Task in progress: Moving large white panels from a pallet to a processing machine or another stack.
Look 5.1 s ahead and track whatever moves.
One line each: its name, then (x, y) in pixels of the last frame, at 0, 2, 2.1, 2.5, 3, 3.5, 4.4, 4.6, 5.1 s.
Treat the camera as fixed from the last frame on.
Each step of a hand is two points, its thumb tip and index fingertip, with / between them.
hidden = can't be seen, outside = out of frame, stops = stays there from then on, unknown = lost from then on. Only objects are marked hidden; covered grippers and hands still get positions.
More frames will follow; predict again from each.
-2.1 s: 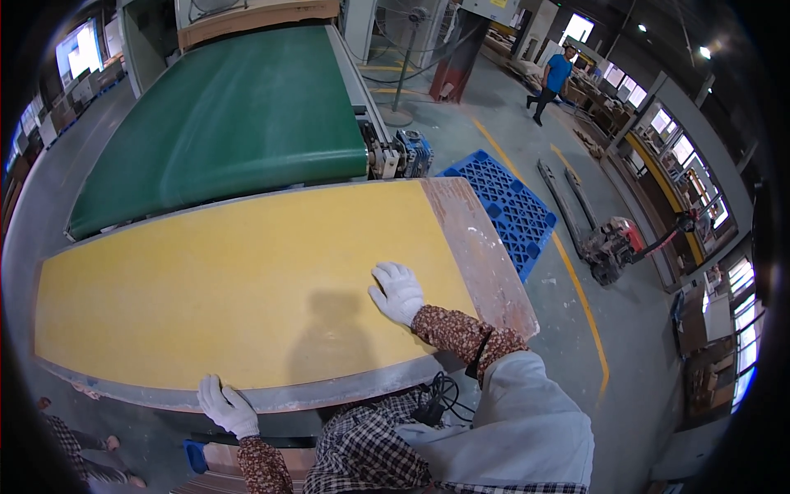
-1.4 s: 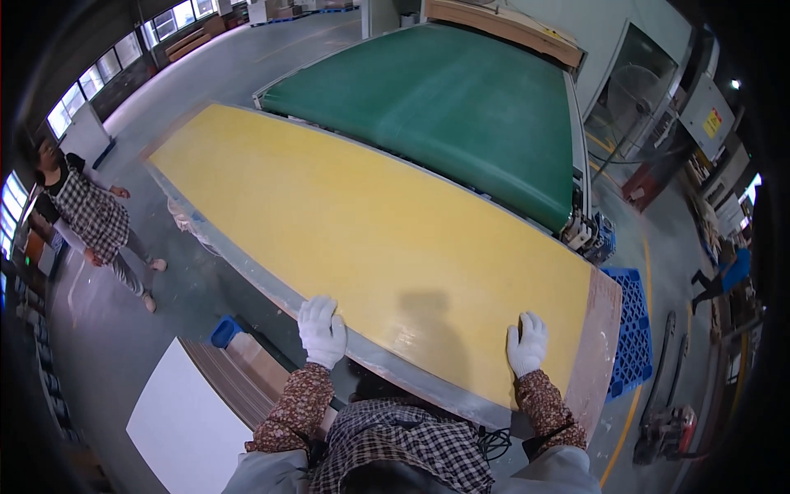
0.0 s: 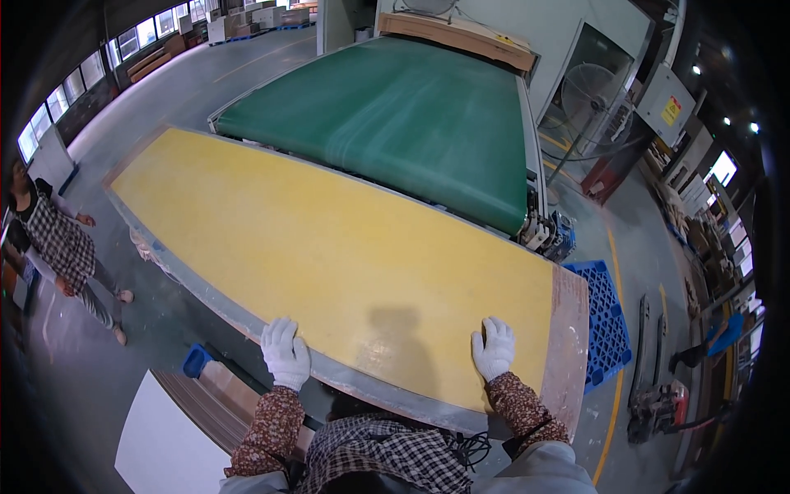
left hand: (297, 340)/(293, 325) (297, 340)/(293, 325) (297, 340)/(293, 325) (296, 338)/(292, 324) (295, 337)/(292, 323) (297, 340)/(294, 325) (307, 330)/(298, 318) (310, 329)/(301, 317) (317, 324)/(305, 312)
right hand: (476, 334)/(486, 321) (475, 335)/(485, 322) (475, 335)/(485, 321) (475, 333)/(486, 320) (476, 333)/(486, 319) (475, 335)/(485, 320) (483, 317)/(492, 307) (482, 312)/(490, 302) (467, 300)/(474, 290)

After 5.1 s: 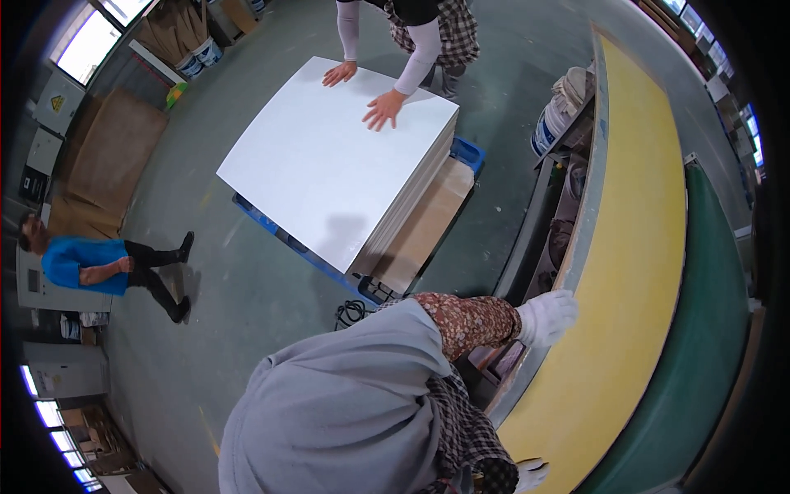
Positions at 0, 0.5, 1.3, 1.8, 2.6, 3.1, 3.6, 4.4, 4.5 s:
left hand: (558, 336)/(571, 324) (556, 336)/(570, 324) (560, 336)/(572, 325) (562, 337)/(572, 325) (561, 337)/(572, 325) (562, 337)/(572, 325) (561, 337)/(571, 324) (547, 318)/(561, 315) (548, 319)/(562, 316)

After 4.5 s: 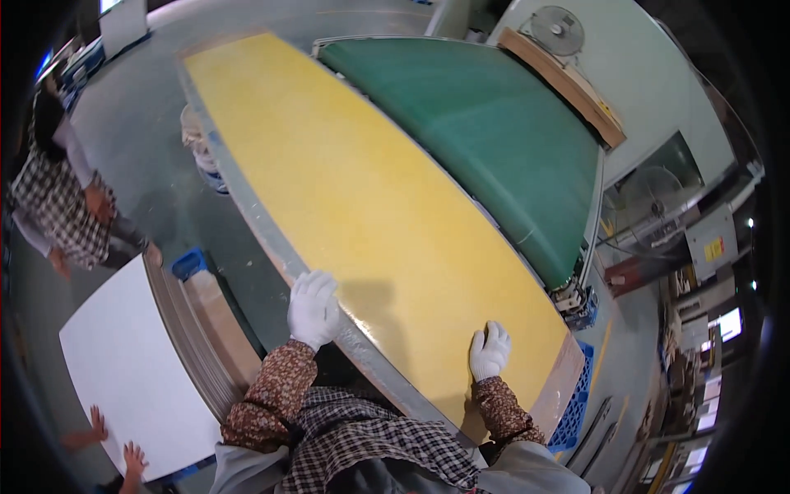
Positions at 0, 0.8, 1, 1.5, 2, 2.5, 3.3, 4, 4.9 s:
left hand: (330, 299)/(334, 284) (331, 296)/(333, 281) (330, 297)/(332, 282) (333, 297)/(334, 281) (324, 298)/(326, 283) (323, 297)/(326, 284) (348, 291)/(342, 276) unknown

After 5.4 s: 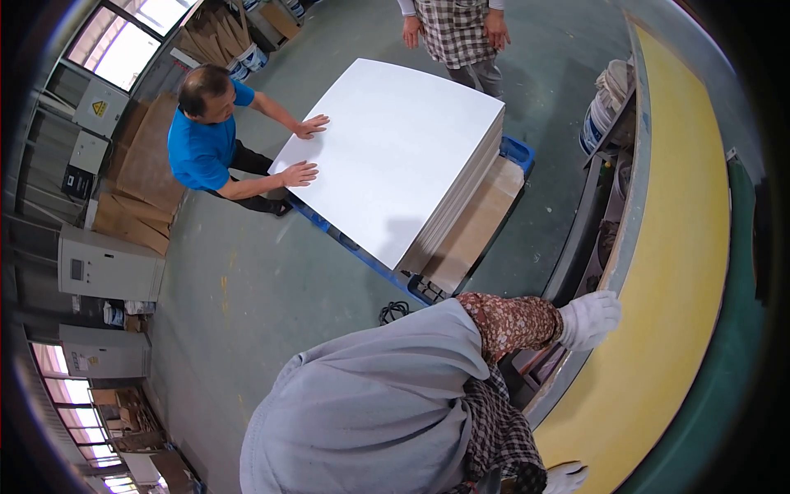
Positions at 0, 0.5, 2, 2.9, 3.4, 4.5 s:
left hand: (602, 337)/(613, 328) (602, 338)/(613, 329) (583, 312)/(593, 310) (590, 321)/(603, 314) (590, 319)/(604, 314) (559, 364)/(571, 352)

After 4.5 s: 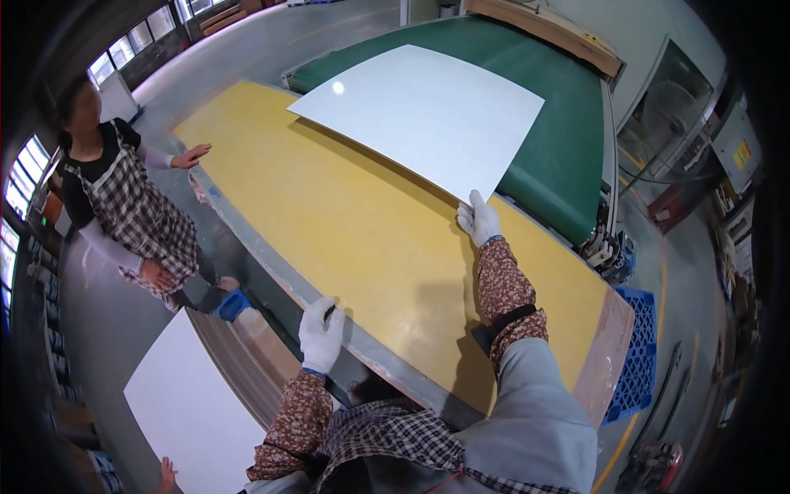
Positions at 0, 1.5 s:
large glossy white panel: (423, 114) (298, 323)
left hand: (339, 315)/(332, 304) (272, 426)/(276, 433)
right hand: (473, 190)/(467, 198) (341, 375)/(326, 348)

